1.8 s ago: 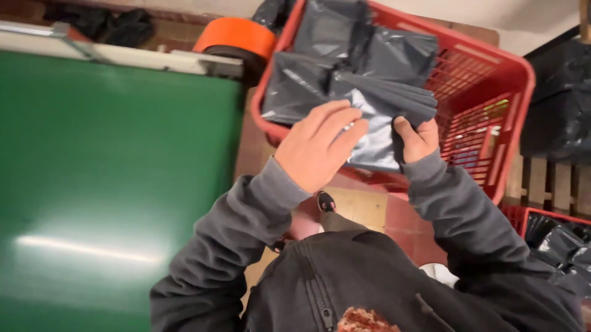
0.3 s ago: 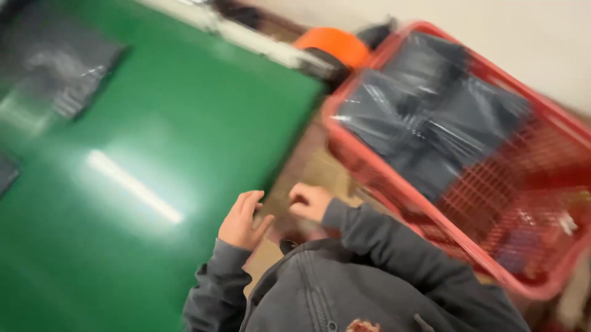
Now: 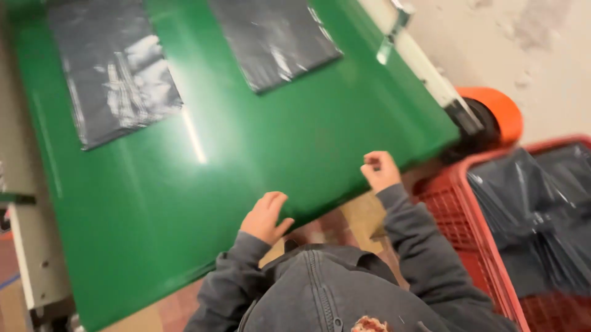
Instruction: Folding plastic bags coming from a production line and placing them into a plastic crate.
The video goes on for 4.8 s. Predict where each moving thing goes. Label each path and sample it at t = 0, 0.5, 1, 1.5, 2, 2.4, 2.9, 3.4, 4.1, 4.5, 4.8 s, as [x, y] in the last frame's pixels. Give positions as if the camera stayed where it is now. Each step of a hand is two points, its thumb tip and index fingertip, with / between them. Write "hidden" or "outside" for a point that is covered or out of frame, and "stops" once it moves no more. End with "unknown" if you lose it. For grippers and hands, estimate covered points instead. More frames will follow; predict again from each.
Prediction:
dark gray plastic bag stack: [275, 33] [254, 87] [261, 98] [257, 96] [258, 94] [255, 91] [254, 96] [288, 119] [284, 113] [273, 127] [273, 127]
dark gray plastic bag stack: [115, 66] [115, 66] [115, 66] [115, 66] [115, 66] [115, 66] [115, 66] [115, 66] [115, 66] [109, 145] [112, 139]
left hand: [290, 218]/[282, 194] [294, 210]/[283, 181] [274, 200]/[270, 193] [206, 91]/[205, 92] [217, 93]/[205, 89] [207, 106]/[240, 104] [238, 145]/[221, 127] [278, 128]/[281, 141] [256, 121]/[246, 117] [166, 199]/[134, 184] [163, 209]/[133, 194]
right hand: [363, 165]/[366, 157] [352, 127]/[374, 108] [370, 125]/[367, 121] [295, 58]/[292, 59] [283, 66]/[282, 48] [296, 69]/[291, 66] [308, 120]/[298, 108] [307, 159]/[298, 156] [260, 133]/[254, 114] [223, 143]/[220, 127] [154, 162]/[152, 157]

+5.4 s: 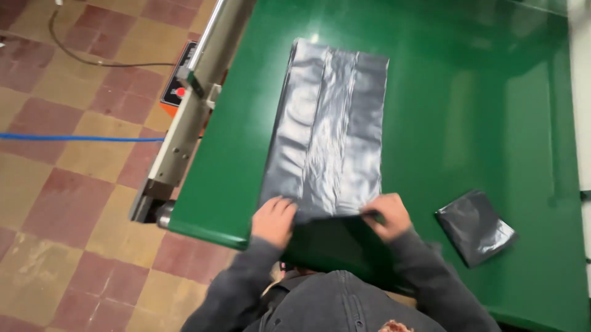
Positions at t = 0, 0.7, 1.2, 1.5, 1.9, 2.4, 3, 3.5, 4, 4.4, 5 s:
dark gray plastic bag stack: [477, 228] [477, 228] [477, 228] [477, 228] [477, 228] [477, 228] [477, 228] [484, 242] [509, 268] outside outside
dark gray plastic bag stack: [328, 138] [362, 173] [364, 167] [358, 182] [364, 191] [387, 213] [426, 256] [488, 238] [511, 264] outside outside
left hand: [289, 223]/[293, 209] [338, 124]/[335, 118] [341, 138]/[353, 152] [296, 135]/[327, 146] [319, 212]/[320, 196] [367, 188]/[364, 206] [422, 242]/[426, 230] [480, 222]/[466, 211] [504, 253]/[510, 243] outside outside
right hand: [365, 218]/[365, 210] [405, 146]/[415, 134] [401, 143]/[404, 134] [401, 200]/[398, 194] [390, 226]/[389, 211] [378, 248]/[373, 245] [435, 267]/[446, 259] [511, 249]/[543, 246] [534, 274]/outside outside outside

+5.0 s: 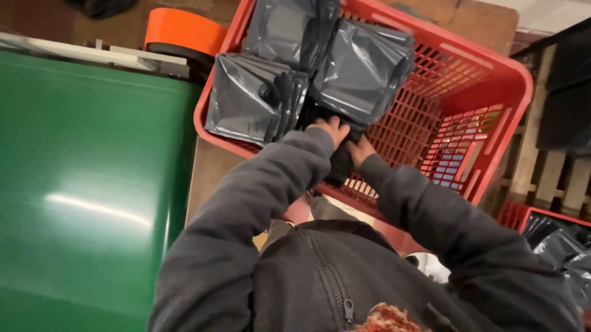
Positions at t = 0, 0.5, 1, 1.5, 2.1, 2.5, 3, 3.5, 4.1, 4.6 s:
dark gray plastic bag stack: hidden outside outside outside outside [11, 158] outside outside outside [46, 138]
left hand: [339, 137]/[342, 127] [322, 195]/[326, 175] [154, 237]/[110, 225] [122, 225]/[82, 222] outside outside outside outside [49, 205]/[58, 198] [29, 151]/[34, 161]
right hand: [351, 138]/[353, 126] [298, 213]/[293, 206] [135, 139]/[127, 115] [90, 101]/[97, 65] outside/[6, 77] outside outside [50, 119]/[38, 122] [95, 192]/[57, 201] [95, 121]/[97, 124]

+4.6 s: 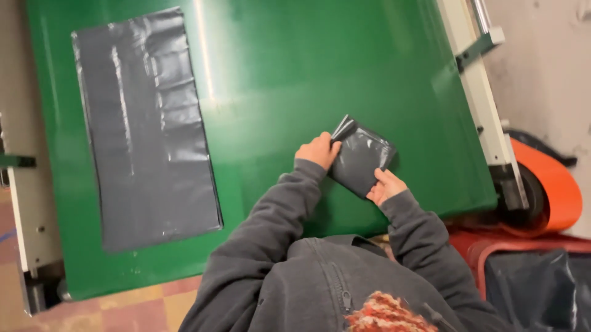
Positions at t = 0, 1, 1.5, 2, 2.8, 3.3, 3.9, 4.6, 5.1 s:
dark gray plastic bag stack: [361, 157] [330, 153] [330, 153] [330, 153] [330, 153] [330, 153] [330, 153] [345, 176] [397, 237]
dark gray plastic bag stack: [148, 131] [123, 134] [185, 146] [200, 134] [179, 149] [213, 162] [216, 161] [343, 165] [382, 213]
left hand: [340, 144]/[327, 145] [147, 253]/[135, 238] [72, 163]/[75, 156] [93, 98]/[77, 91] [94, 179]/[72, 156] [154, 155]/[167, 171] [161, 162]/[150, 158] [332, 164]/[313, 155] [377, 240]/[393, 232]
right hand: [378, 170]/[370, 167] [174, 235]/[162, 225] [210, 127]/[208, 119] [181, 74]/[183, 53] [194, 160]/[182, 151] [199, 198]/[190, 191] [216, 181]/[223, 183] [359, 181]/[390, 163] [405, 235]/[417, 205]

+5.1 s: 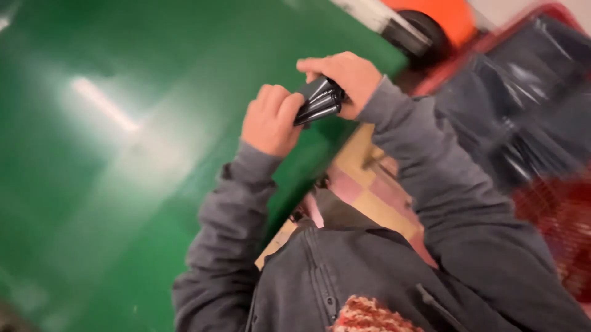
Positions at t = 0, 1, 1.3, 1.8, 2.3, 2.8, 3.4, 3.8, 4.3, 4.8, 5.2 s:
dark gray plastic bag stack: [319, 103] [431, 182] hidden hidden hidden hidden hidden hidden hidden hidden hidden
dark gray plastic bag stack: [317, 99] [430, 178] hidden hidden hidden hidden hidden hidden hidden hidden hidden
dark gray plastic bag stack: hidden hidden hidden [139, 34] [191, 65] [152, 82] [67, 54] [61, 78] [160, 96] [192, 82] [181, 93]
left hand: [302, 118]/[303, 97] [435, 173]/[445, 168] [444, 185]/[452, 173] [268, 193]/[257, 175] [263, 181]/[235, 153] [193, 195]/[189, 185] [151, 166]/[145, 160] [161, 194]/[152, 186] [127, 140]/[125, 132] [116, 77]/[105, 84] [123, 108]/[165, 87]
right hand: [329, 97]/[312, 55] [441, 192]/[452, 195] [447, 214]/[451, 212] [290, 120]/[290, 116] [305, 71]/[323, 46] [302, 45]/[312, 49] [281, 63]/[256, 55] [312, 91]/[287, 73] [249, 39]/[240, 17] [180, 23]/outside [187, 40]/[175, 36]

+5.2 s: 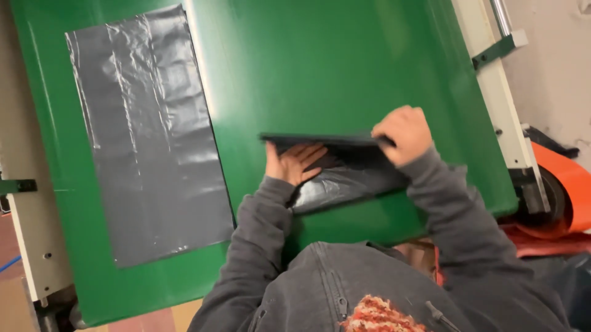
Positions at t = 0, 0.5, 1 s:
dark gray plastic bag stack: [340, 171] [350, 175] [342, 186]
left hand: [269, 139]/[309, 138] [320, 169]/[305, 145] [313, 217]/[311, 194]
right hand: [379, 137]/[376, 132] [366, 187]/[366, 166] [354, 178]/[364, 144]

